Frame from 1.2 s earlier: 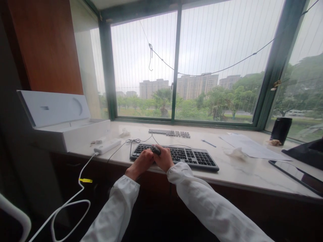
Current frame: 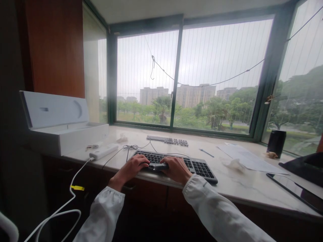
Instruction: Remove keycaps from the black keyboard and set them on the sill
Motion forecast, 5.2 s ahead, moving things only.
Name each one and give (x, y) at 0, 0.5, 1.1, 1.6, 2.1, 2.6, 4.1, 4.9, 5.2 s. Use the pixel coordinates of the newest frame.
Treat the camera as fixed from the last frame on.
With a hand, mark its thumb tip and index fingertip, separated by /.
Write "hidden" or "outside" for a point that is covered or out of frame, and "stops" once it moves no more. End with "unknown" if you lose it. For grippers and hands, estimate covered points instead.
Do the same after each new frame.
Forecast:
dark grey keycap prying tool: (159, 166) (157, 166) (158, 166) (158, 164) (164, 159) (163, 160) (198, 144) (195, 146) (195, 146)
black keycap: hidden hidden hidden hidden (139, 163) (140, 165) (160, 137) (160, 140) (160, 141)
left hand: (148, 165)/(151, 164) (147, 165)/(150, 163) (146, 165)/(149, 164) (146, 160)/(149, 159) (148, 161)/(149, 160) (149, 165)/(149, 165) (158, 139)/(159, 138) stops
right hand: (163, 169)/(162, 165) (162, 169)/(162, 165) (160, 168)/(162, 166) (162, 166)/(162, 164) (167, 162)/(165, 158) (166, 164)/(164, 160) (201, 146)/(200, 148) (198, 146)/(198, 150) (198, 147)/(197, 150)

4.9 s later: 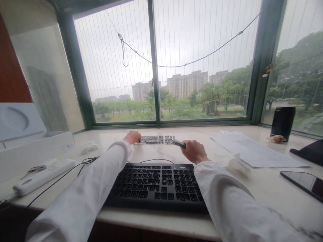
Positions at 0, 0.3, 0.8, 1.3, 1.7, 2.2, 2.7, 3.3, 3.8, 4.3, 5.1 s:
dark grey keycap prying tool: (180, 144) (180, 144) (180, 144) (181, 144) (183, 145) (187, 145) (194, 135) (121, 156) (116, 156) (113, 155) (100, 159)
left hand: (138, 143)/(139, 142) (138, 142)/(139, 142) (138, 141)/(140, 142) (143, 138)/(142, 139) (103, 164)/(105, 163) (90, 196)/(96, 188) (89, 194)/(94, 191) (84, 195)/(92, 191) stops
right hand: (184, 145)/(184, 149) (184, 145)/(184, 149) (183, 145)/(184, 149) (184, 146)/(184, 150) (184, 148)/(184, 150) (185, 148)/(187, 151) (185, 135)/(186, 142) (111, 154)/(114, 166) (106, 156)/(109, 167) (104, 155)/(103, 165) (90, 158)/(93, 172)

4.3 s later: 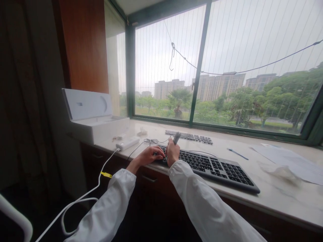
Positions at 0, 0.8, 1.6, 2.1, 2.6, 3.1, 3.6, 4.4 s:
dark grey keycap prying tool: (176, 139) (171, 139) (165, 141) (164, 146) (184, 137) (224, 142) (221, 146) (221, 145)
left hand: (164, 158)/(166, 158) (164, 159)/(165, 158) (161, 158)/(161, 159) (159, 154)/(159, 156) (162, 155)/(161, 154) (161, 151)/(159, 149) (162, 149)/(159, 147) (162, 151)/(156, 148)
right hand: (169, 138)/(169, 144) (165, 137)/(165, 146) (160, 140)/(160, 148) (159, 144)/(160, 151) (185, 136)/(186, 139) (224, 144)/(224, 146) (221, 148)/(220, 149) (222, 147)/(221, 149)

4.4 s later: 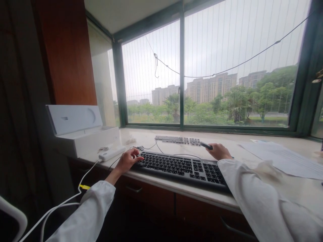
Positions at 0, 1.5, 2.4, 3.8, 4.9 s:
left hand: (143, 157)/(138, 156) (141, 153)/(141, 154) (141, 155)/(140, 152) (141, 154)/(141, 152) (138, 151)/(141, 149)

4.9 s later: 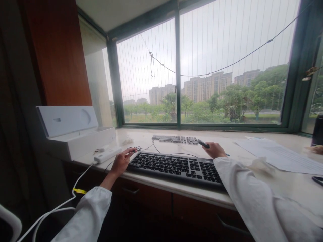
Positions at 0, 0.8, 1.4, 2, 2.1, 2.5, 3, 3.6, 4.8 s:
dark grey keycap prying tool: (204, 144) (204, 144) (204, 144) (204, 144) (204, 144) (204, 145) (201, 145) (194, 145) (191, 147)
right hand: (203, 146)/(203, 148) (203, 146)/(203, 148) (203, 146)/(204, 149) (203, 147)/(203, 149) (203, 147)/(203, 149) (203, 146)/(203, 149) (201, 146)/(202, 149) (196, 147)/(198, 149) (195, 146)/(196, 149)

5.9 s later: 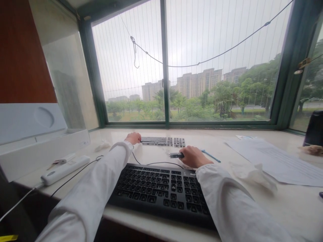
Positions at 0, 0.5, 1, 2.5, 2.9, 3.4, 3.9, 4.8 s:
dark grey keycap prying tool: (178, 155) (177, 155) (177, 156) (181, 154) (180, 152) (181, 152) (183, 151) (130, 150)
left hand: (140, 144)/(140, 141) (141, 144)/(141, 142) (141, 144)/(142, 141) (113, 149)/(129, 145) (85, 176)/(94, 168) (94, 184)/(98, 182) (96, 188)/(102, 182) (95, 190)/(101, 186)
right hand: (182, 156)/(183, 159) (182, 156)/(183, 159) (182, 156)/(183, 159) (183, 157)/(184, 159) (183, 155)/(183, 156) (183, 155)/(184, 156) (184, 153)/(185, 154) (118, 150)/(123, 161)

